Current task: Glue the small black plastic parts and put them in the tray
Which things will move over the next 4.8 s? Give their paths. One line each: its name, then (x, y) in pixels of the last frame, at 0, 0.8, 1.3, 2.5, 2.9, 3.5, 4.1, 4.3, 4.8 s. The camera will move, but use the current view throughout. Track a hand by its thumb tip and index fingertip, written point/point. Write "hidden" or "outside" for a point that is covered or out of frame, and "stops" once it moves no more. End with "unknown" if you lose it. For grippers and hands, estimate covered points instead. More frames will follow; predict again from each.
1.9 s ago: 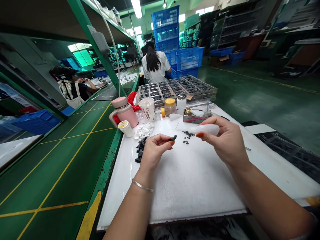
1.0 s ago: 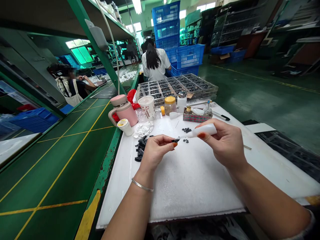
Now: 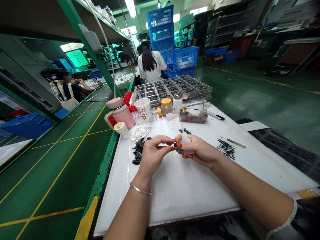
white glue bottle with needle tip: (186, 140) (209, 125) (210, 125) (192, 137) (191, 137) stops
flat black plastic part: (178, 148) (197, 124) (197, 125) (179, 146) stops
left hand: (176, 147)/(175, 142) (180, 135)/(178, 135) (181, 137)/(185, 138) (170, 139)/(170, 140) (173, 141)/(169, 140) (174, 145)/(169, 140) stops
right hand: (176, 145)/(177, 144) (199, 120)/(200, 121) (200, 120)/(199, 124) (178, 143)/(182, 146) (177, 143)/(183, 147) (176, 146)/(181, 148) (176, 145)/(181, 148) (176, 145)/(181, 147) (177, 143)/(183, 148)

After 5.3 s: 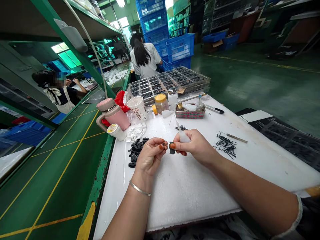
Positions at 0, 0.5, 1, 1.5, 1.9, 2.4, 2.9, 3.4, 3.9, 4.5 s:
white glue bottle with needle tip: (183, 137) (184, 140) (185, 140) (185, 142) (184, 142) (184, 141) (183, 142) (183, 137) (182, 137) (177, 140)
flat black plastic part: (172, 149) (171, 151) (171, 151) (172, 154) (172, 155) (172, 153) (171, 152) (171, 145) (169, 142) (168, 145)
left hand: (166, 146)/(162, 142) (164, 145)/(162, 143) (165, 148)/(160, 146) (168, 148)/(164, 150) (168, 149)/(166, 150) (167, 146)/(166, 148) (168, 148)/(167, 149) (164, 139)/(166, 135) (173, 146)/(169, 134) (170, 148)/(172, 138)
right hand: (170, 146)/(175, 148) (169, 150)/(175, 151) (170, 150)/(176, 151) (170, 155)/(176, 153) (170, 155)/(176, 154) (170, 151)/(177, 153) (170, 151)/(176, 152) (170, 142)/(174, 145) (168, 141)/(172, 143) (173, 142)/(177, 148)

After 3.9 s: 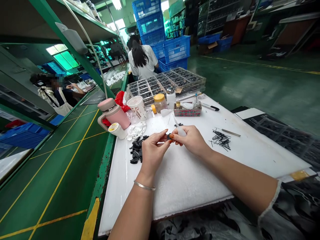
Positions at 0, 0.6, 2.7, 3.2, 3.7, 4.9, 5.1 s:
white glue bottle with needle tip: (181, 132) (176, 135) hidden hidden outside (231, 122) (219, 138)
right hand: (168, 135)/(171, 138) (172, 138)/(176, 142) outside unknown

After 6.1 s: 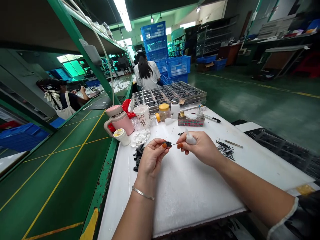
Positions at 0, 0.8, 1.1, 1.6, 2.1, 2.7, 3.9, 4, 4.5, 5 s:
white glue bottle with needle tip: (190, 139) (192, 145) (189, 146) (192, 145) (191, 144) (194, 130) (199, 135) stops
flat black plastic part: (168, 145) (173, 146) (176, 147) (176, 149) (176, 148) (170, 143) (173, 145) stops
left hand: (168, 144)/(165, 141) (176, 149)/(175, 146) (179, 150)/(176, 148) (178, 150)/(175, 149) (179, 150)/(175, 149) (172, 145)/(168, 143) (174, 147)/(170, 139) stops
right hand: (179, 145)/(179, 145) (182, 147)/(182, 149) (183, 147)/(185, 150) (183, 148)/(183, 151) (181, 147)/(183, 150) (193, 130)/(186, 125) (193, 137)/(193, 135) stops

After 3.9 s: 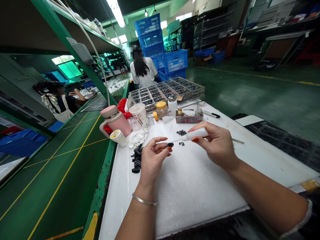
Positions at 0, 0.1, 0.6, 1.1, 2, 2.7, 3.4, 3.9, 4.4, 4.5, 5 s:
white glue bottle with needle tip: (197, 134) (197, 134) (197, 134) (198, 133) (202, 121) (193, 136) (190, 140) (214, 122) (215, 120) (225, 117) (227, 115)
flat black plastic part: (170, 145) (170, 145) (170, 144) (170, 145) (172, 146) (174, 147) (177, 145) (196, 124) (197, 124) (204, 119) (208, 113)
left hand: (172, 147)/(167, 139) (172, 148)/(167, 139) (172, 147)/(167, 139) (172, 147)/(167, 139) (172, 146)/(168, 138) (174, 146)/(168, 136) (180, 147)/(171, 138) (173, 144)/(167, 138) (145, 134)/(142, 133) (151, 129)/(149, 128) (177, 143)/(183, 143)
right hand: (190, 137)/(191, 134) (190, 137)/(190, 134) (190, 136)/(190, 134) (191, 136)/(191, 133) (197, 125)/(201, 121) (182, 140)/(182, 136) (177, 143)/(181, 147) (198, 123)/(200, 128) (202, 120)/(204, 126) (208, 116)/(210, 122) (212, 112)/(211, 118)

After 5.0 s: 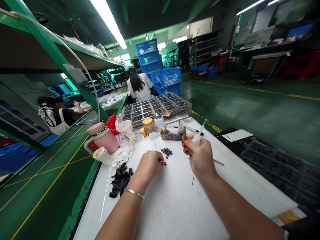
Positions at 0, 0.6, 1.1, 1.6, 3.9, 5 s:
white glue bottle with needle tip: (197, 139) (182, 147) (181, 147) (181, 147) (163, 155) (160, 165)
flat black plastic part: (179, 137) (168, 146) (167, 146) (165, 147) (149, 162) (145, 175)
left hand: (158, 163)/(165, 163) (155, 163)/(163, 165) (155, 161)/(161, 163) (156, 165)/(163, 168) (136, 162)/(140, 166) (143, 169)/(144, 169)
right hand: (183, 136)/(184, 141) (169, 143)/(173, 151) (168, 143)/(173, 151) (167, 143)/(172, 151) (148, 160)/(156, 162) (145, 172)/(155, 178)

